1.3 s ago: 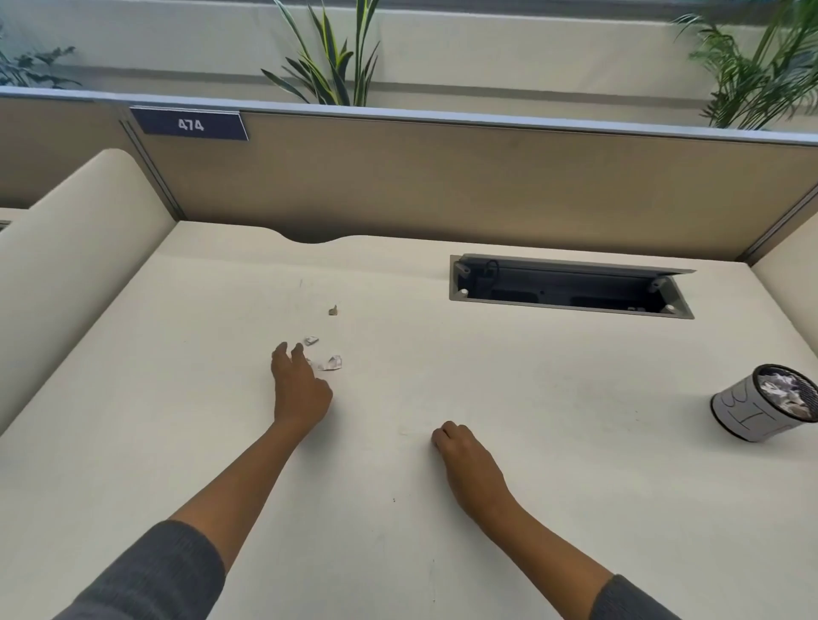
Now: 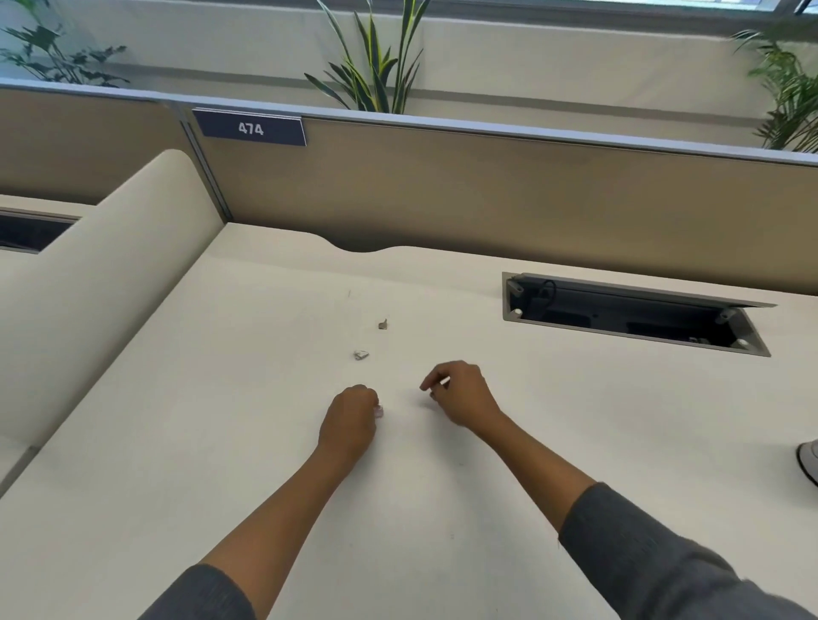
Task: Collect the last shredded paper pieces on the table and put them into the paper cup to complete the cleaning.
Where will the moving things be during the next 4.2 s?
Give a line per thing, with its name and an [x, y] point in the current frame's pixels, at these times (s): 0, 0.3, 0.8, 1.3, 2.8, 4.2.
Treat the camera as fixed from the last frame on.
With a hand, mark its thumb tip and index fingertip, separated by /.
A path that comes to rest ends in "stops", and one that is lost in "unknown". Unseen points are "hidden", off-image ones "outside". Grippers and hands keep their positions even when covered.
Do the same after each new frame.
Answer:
crumpled white paper scrap: [378, 410] [376, 408] [344, 395] [340, 395] [662, 491] hidden
left hand: [359, 412]/[369, 417] [363, 406]/[377, 411] [343, 399]/[342, 391] [340, 399]/[339, 393] [653, 459]/[670, 445] [675, 495]/[655, 440]
right hand: [441, 384]/[423, 391] [412, 329]/[402, 329] [365, 334]/[374, 338] [364, 368]/[358, 366] [652, 485]/[665, 477] outside

